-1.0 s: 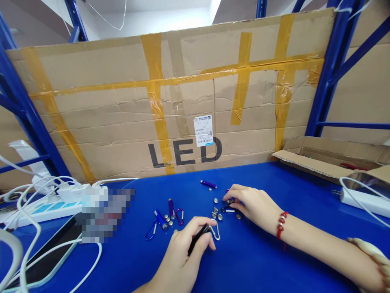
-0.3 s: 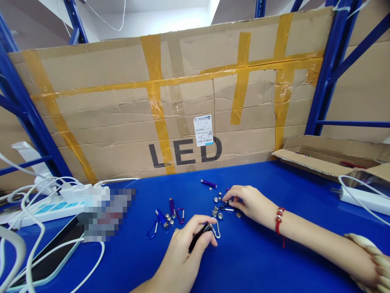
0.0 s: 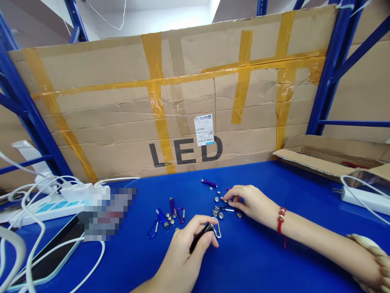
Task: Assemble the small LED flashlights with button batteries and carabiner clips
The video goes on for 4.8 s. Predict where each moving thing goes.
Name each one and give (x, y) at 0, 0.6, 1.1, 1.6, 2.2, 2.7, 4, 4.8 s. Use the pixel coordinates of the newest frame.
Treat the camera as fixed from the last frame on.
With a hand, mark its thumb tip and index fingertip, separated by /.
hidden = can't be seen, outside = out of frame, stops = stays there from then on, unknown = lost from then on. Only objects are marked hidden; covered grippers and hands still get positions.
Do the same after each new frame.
black mini flashlight with silver carabiner: (201, 235) (201, 236) (201, 236) (201, 236) (202, 236) (205, 238) (208, 242) (210, 246)
small silver end cap: (224, 200) (227, 203) (228, 203) (224, 201) (219, 206) (217, 226) (220, 237) (221, 244)
left hand: (211, 228)/(219, 225) (211, 228)/(219, 226) (212, 228)/(219, 226) (212, 228)/(219, 226) (211, 228)/(219, 226) (214, 233)/(219, 239) (216, 240)/(219, 247) (214, 248)/(226, 252)
right hand: (231, 202)/(223, 202) (230, 202)/(224, 204) (231, 203)/(226, 203) (226, 200)/(228, 201) (221, 207)/(224, 207) (215, 225)/(219, 224) (220, 251)/(223, 234) (218, 265)/(233, 249)

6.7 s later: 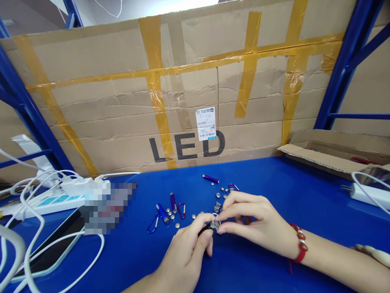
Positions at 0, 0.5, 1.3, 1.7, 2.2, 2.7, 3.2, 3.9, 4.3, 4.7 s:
black mini flashlight with silver carabiner: (205, 229) (208, 232) (209, 237) (209, 238) (207, 234) (202, 230) (205, 232) stops
small silver end cap: (216, 224) (217, 230) (220, 236) (220, 237) (217, 233) (215, 224) (218, 228) (218, 233) (217, 231) (216, 229)
left hand: (211, 227)/(219, 231) (213, 232)/(219, 244) (213, 237)/(223, 243) (213, 239)/(218, 246) (211, 232)/(221, 240) (209, 225)/(216, 226) (211, 227)/(217, 236) (211, 233)/(215, 241) (210, 232)/(215, 237) (212, 232)/(214, 235)
right hand: (219, 231)/(217, 224) (216, 235)/(221, 230) (220, 249)/(224, 237) (216, 241)/(227, 240) (213, 236)/(225, 236) (214, 231)/(215, 223) (216, 232)/(218, 228) (214, 244)/(222, 237) (214, 244)/(225, 233) (213, 236)/(224, 230)

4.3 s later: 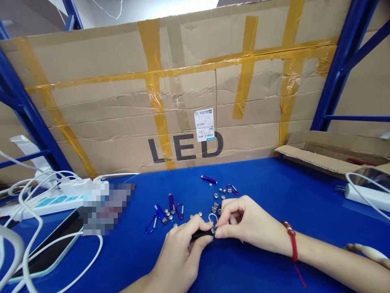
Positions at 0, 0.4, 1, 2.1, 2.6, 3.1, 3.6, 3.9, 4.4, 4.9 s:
left hand: (208, 232)/(212, 237) (209, 232)/(212, 235) (213, 235)/(222, 231) (206, 227)/(213, 224) (208, 229)/(217, 229) stops
right hand: (211, 243)/(222, 233) (211, 236)/(221, 230) (213, 242)/(224, 233) (213, 230)/(213, 222) (215, 234)/(214, 227) (215, 236)/(214, 228) (214, 234)/(215, 229) stops

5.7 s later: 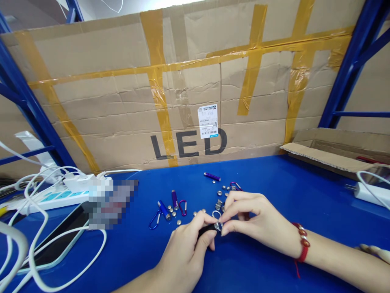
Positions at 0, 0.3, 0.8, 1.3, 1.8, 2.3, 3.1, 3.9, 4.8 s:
black mini flashlight with silver carabiner: (207, 230) (208, 230) (208, 232) (207, 228) (207, 227) (207, 229) (211, 237) (212, 240) (208, 239)
small silver end cap: (219, 226) (219, 227) (218, 228) (217, 224) (217, 223) (219, 225) (223, 235) (224, 238) (220, 234)
left hand: (212, 226)/(219, 230) (212, 228)/(218, 236) (214, 230)/(217, 239) (213, 225)/(222, 231) (214, 225)/(221, 234) (214, 226)/(223, 233) (216, 236)/(222, 247) (216, 241)/(224, 240) (216, 239)/(223, 237)
right hand: (218, 230)/(219, 225) (218, 232)/(221, 228) (216, 233)/(221, 230) (219, 227)/(219, 226) (226, 225)/(218, 222) (231, 215)/(221, 224) (225, 235)/(225, 237) (223, 247)/(231, 241) (219, 238)/(236, 238)

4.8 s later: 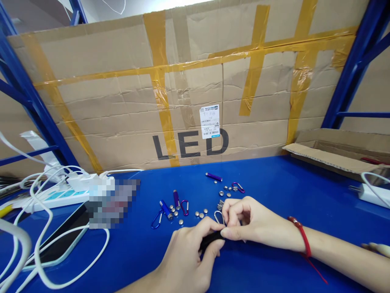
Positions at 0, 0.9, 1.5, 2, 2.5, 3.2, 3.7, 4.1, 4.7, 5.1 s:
black mini flashlight with silver carabiner: (211, 238) (212, 231) (212, 236) (210, 233) (210, 235) (209, 231) (205, 228) (208, 228) (210, 231) (211, 235)
small silver end cap: (223, 234) (223, 229) (223, 235) (221, 229) (222, 229) (220, 228) (219, 221) (220, 223) (221, 228) (222, 232)
left hand: (219, 239)/(226, 237) (216, 229)/(225, 241) (214, 237)/(216, 243) (217, 233)/(223, 231) (219, 235)/(224, 231) (217, 228)/(227, 228) (216, 223)/(220, 227) (216, 224)/(221, 236) (215, 229)/(222, 240) (215, 232)/(217, 241)
right hand: (222, 238)/(239, 238) (226, 229)/(224, 229) (220, 244)/(232, 240) (220, 233)/(233, 237) (220, 234)/(234, 235) (217, 237)/(230, 237) (223, 228)/(218, 218) (223, 229)/(221, 222) (219, 236)/(223, 228) (222, 242)/(227, 234)

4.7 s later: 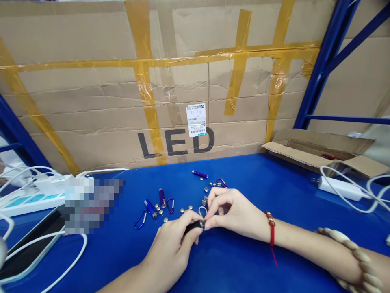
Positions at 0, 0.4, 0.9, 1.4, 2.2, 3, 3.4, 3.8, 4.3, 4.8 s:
black mini flashlight with silver carabiner: (193, 226) (193, 230) (193, 229) (192, 227) (198, 237) (195, 225) (193, 224) (196, 231) (196, 235) (195, 232)
small silver end cap: (202, 223) (203, 226) (203, 225) (202, 222) (209, 236) (202, 221) (201, 219) (205, 227) (206, 232) (204, 227)
left hand: (198, 224)/(203, 234) (198, 227)/(199, 236) (198, 227)/(201, 233) (200, 226)/(205, 221) (204, 236)/(214, 235) (199, 225)/(214, 229) (196, 222)/(202, 235) (199, 231)/(203, 239) (199, 236)/(201, 240) (201, 231)/(209, 227)
right hand: (200, 231)/(205, 223) (202, 236)/(208, 228) (201, 234)/(213, 227) (200, 225)/(208, 223) (205, 241)/(212, 240) (198, 221)/(210, 239) (201, 223)/(202, 217) (204, 229)/(207, 227) (200, 237)/(209, 233) (199, 232)/(212, 231)

